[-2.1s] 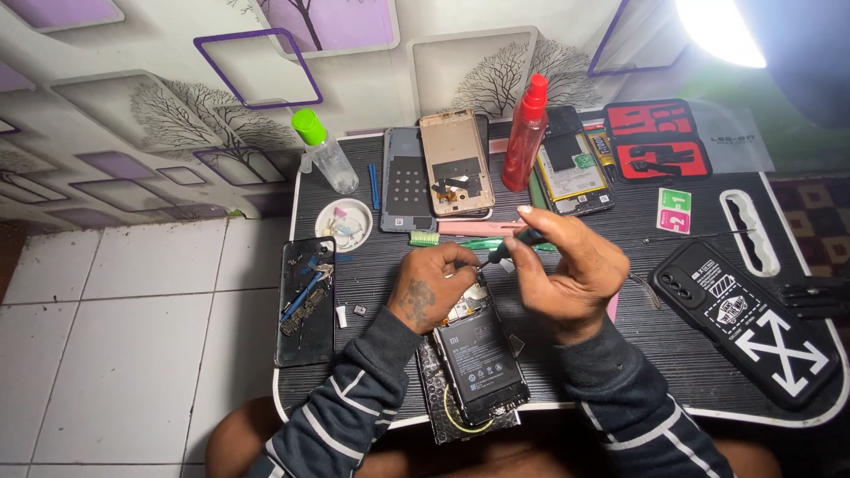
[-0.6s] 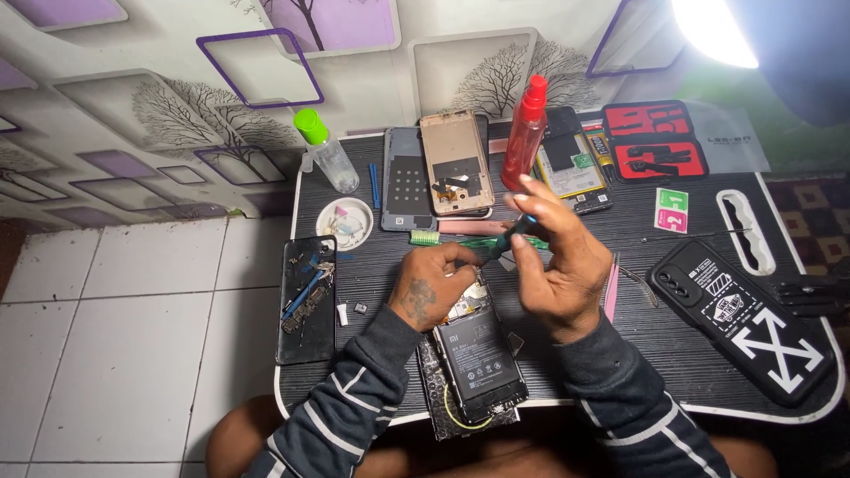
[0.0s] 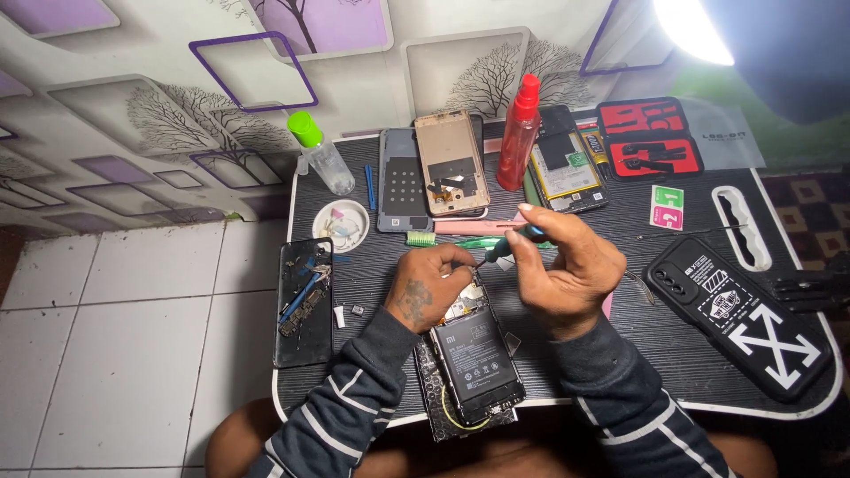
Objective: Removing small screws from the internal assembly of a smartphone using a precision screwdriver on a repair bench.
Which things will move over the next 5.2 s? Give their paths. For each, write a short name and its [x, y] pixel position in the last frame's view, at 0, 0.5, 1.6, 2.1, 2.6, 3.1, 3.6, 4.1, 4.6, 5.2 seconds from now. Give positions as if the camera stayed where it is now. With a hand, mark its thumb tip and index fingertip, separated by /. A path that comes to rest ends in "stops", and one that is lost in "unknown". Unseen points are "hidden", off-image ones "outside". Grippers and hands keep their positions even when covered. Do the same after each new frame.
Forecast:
blue precision screwdriver: [507, 244] [506, 244] [514, 248] [487, 250] [486, 249] [496, 246] [497, 243] [498, 248] stops
opened smartphone with exposed black battery: [474, 349] [473, 350] [476, 344] [477, 343] [481, 343] [489, 334] stops
left hand: [466, 269]/[477, 262] [467, 270]/[478, 263] [464, 270]/[475, 262] [463, 269]/[471, 254] [463, 267]/[470, 251] [448, 256]/[457, 241] [445, 252]/[446, 231] [373, 371]/[374, 365] [344, 330]/[335, 308] [339, 318]/[339, 305]
right hand: [513, 228]/[527, 212] [511, 222]/[523, 209] [489, 257]/[483, 247] [479, 268]/[474, 269] [477, 269]/[474, 269] [486, 265]/[483, 269] [488, 266]/[484, 269] [479, 261]/[483, 272] [484, 264]/[485, 273] [488, 266]/[483, 270]

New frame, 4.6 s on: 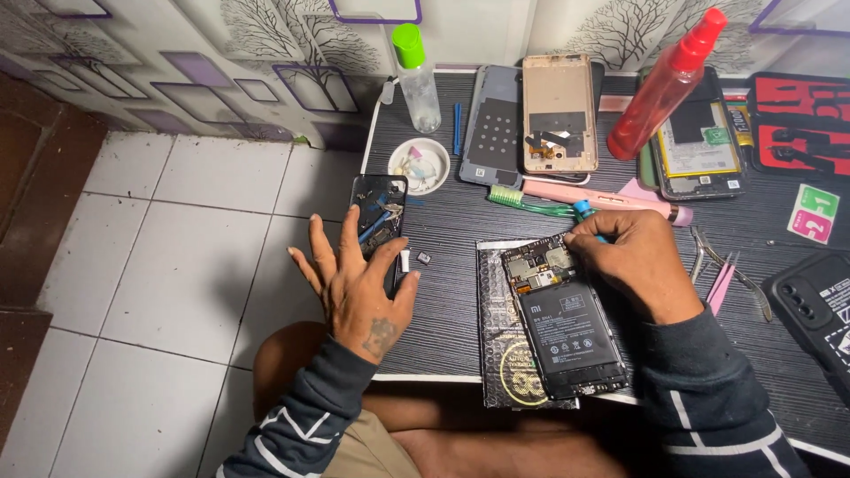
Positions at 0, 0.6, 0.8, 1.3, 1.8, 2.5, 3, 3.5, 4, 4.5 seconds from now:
left hand: [410, 275]/[406, 251] [406, 261]/[408, 248] [406, 259]/[406, 254] [418, 246]/[416, 246] [452, 251]/[450, 252] [566, 218]/[566, 219] [539, 215]/[547, 218] [526, 213]/[537, 216] [534, 224]/[543, 230] [550, 237]/[549, 235]

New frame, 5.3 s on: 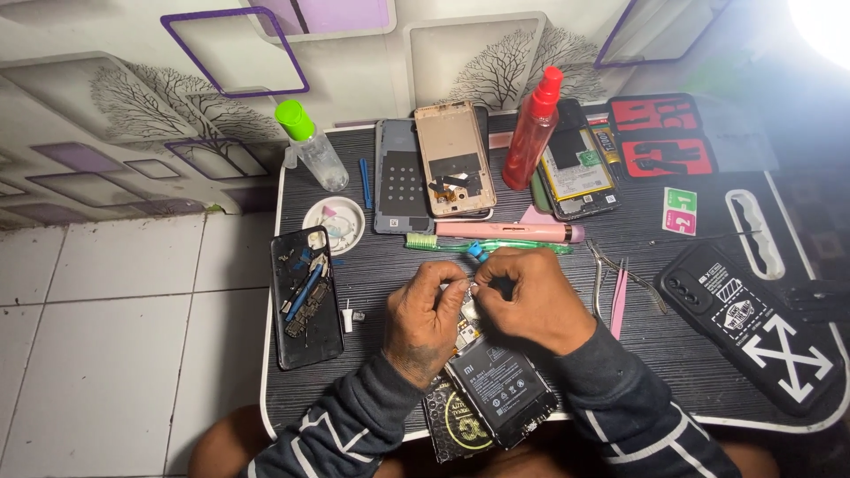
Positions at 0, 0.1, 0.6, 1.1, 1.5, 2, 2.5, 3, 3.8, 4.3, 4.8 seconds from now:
blue precision screwdriver: [489, 266] [489, 266] [496, 262] [524, 264] [529, 252] [551, 240] [568, 243] [539, 269] [533, 269] [543, 270] [543, 271]
opened smartphone with exposed black battery: [493, 370] [494, 371] [491, 364] [490, 358] stops
left hand: [457, 277]/[460, 282] [456, 278]/[460, 283] [452, 274]/[458, 280] [447, 267]/[454, 274] [448, 268]/[455, 274] [447, 263]/[452, 272] [452, 266]/[459, 275] [442, 259]/[450, 268] stops
right hand: [476, 287]/[479, 294] [478, 286]/[478, 292] [486, 279]/[481, 283] [519, 256]/[506, 194] [530, 242]/[548, 172] [568, 218]/[590, 186] [591, 239]/[648, 203] [557, 268]/[594, 250] [545, 268]/[572, 267] [561, 269]/[589, 262] [560, 268]/[591, 258]

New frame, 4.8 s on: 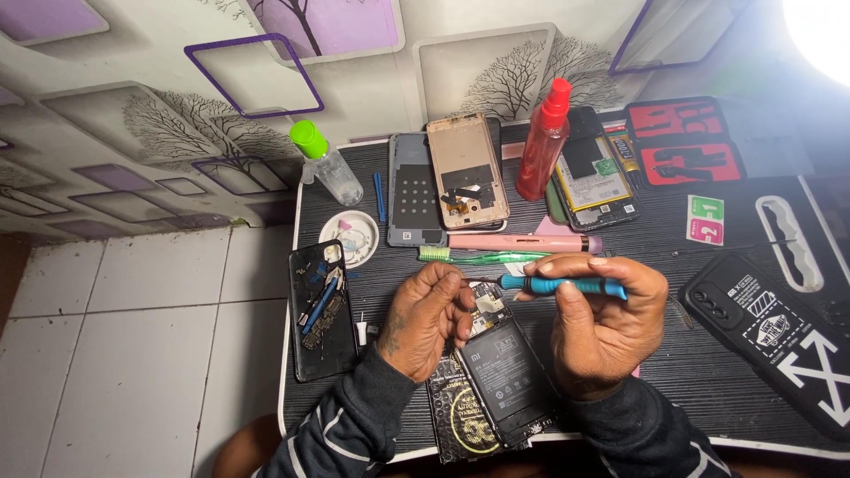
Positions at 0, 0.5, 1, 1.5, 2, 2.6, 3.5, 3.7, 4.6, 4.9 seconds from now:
blue precision screwdriver: [550, 285] [553, 282] [563, 284] [561, 285] [561, 281] [559, 281] [554, 271] [547, 273] [532, 272] [530, 272]
left hand: [455, 273]/[460, 286] [458, 276]/[463, 287] [459, 277]/[464, 292] [463, 279]/[464, 293] [470, 285]/[468, 300] [462, 278]/[467, 289] [491, 313]/[471, 275] [491, 308]/[477, 277] stops
right hand: [568, 283]/[600, 273] [561, 281]/[604, 258] [581, 280]/[627, 258] [577, 280]/[621, 257] [567, 273]/[629, 247] [571, 271]/[619, 252] [564, 258]/[599, 228] [555, 261]/[588, 231] [531, 260]/[551, 235] [530, 262]/[550, 237]

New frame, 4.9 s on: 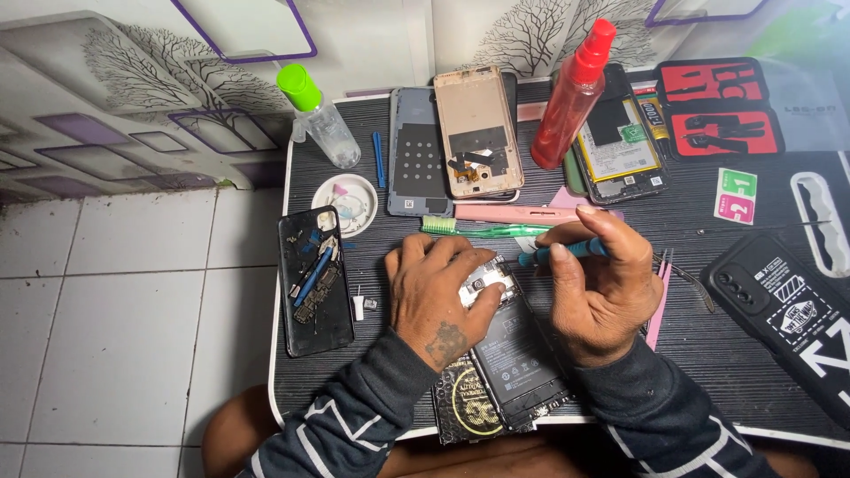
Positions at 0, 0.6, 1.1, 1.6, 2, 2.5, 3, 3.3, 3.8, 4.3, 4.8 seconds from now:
blue precision screwdriver: [552, 252] [552, 253] [552, 251] [550, 250] [550, 248] [547, 247] [539, 245] [530, 245] [533, 246] stops
right hand: [553, 241]/[579, 213] [548, 240]/[572, 211] [550, 239]/[575, 207] [546, 239]/[570, 207] [552, 234]/[575, 200] [547, 232]/[567, 198] [538, 239]/[552, 199] [523, 241]/[538, 209] [532, 240]/[549, 210] [533, 237]/[555, 208] [536, 233]/[561, 196]

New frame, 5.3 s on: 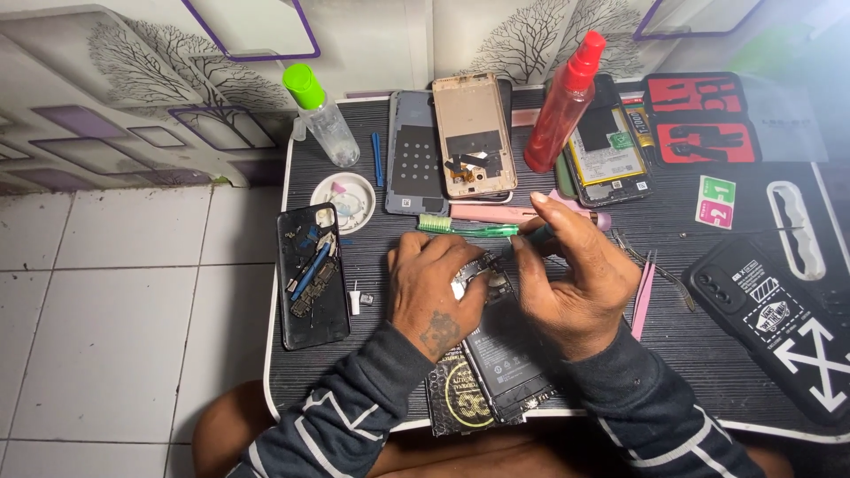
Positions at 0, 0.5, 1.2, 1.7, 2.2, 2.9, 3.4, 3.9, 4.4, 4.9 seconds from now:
right hand: [526, 231]/[545, 199] [518, 239]/[538, 210] [519, 231]/[534, 203] [521, 235]/[536, 210] [532, 236]/[547, 202] [531, 243]/[554, 215] [533, 240]/[556, 209] [535, 238]/[565, 212] [536, 230]/[564, 209] [551, 239]/[565, 198]

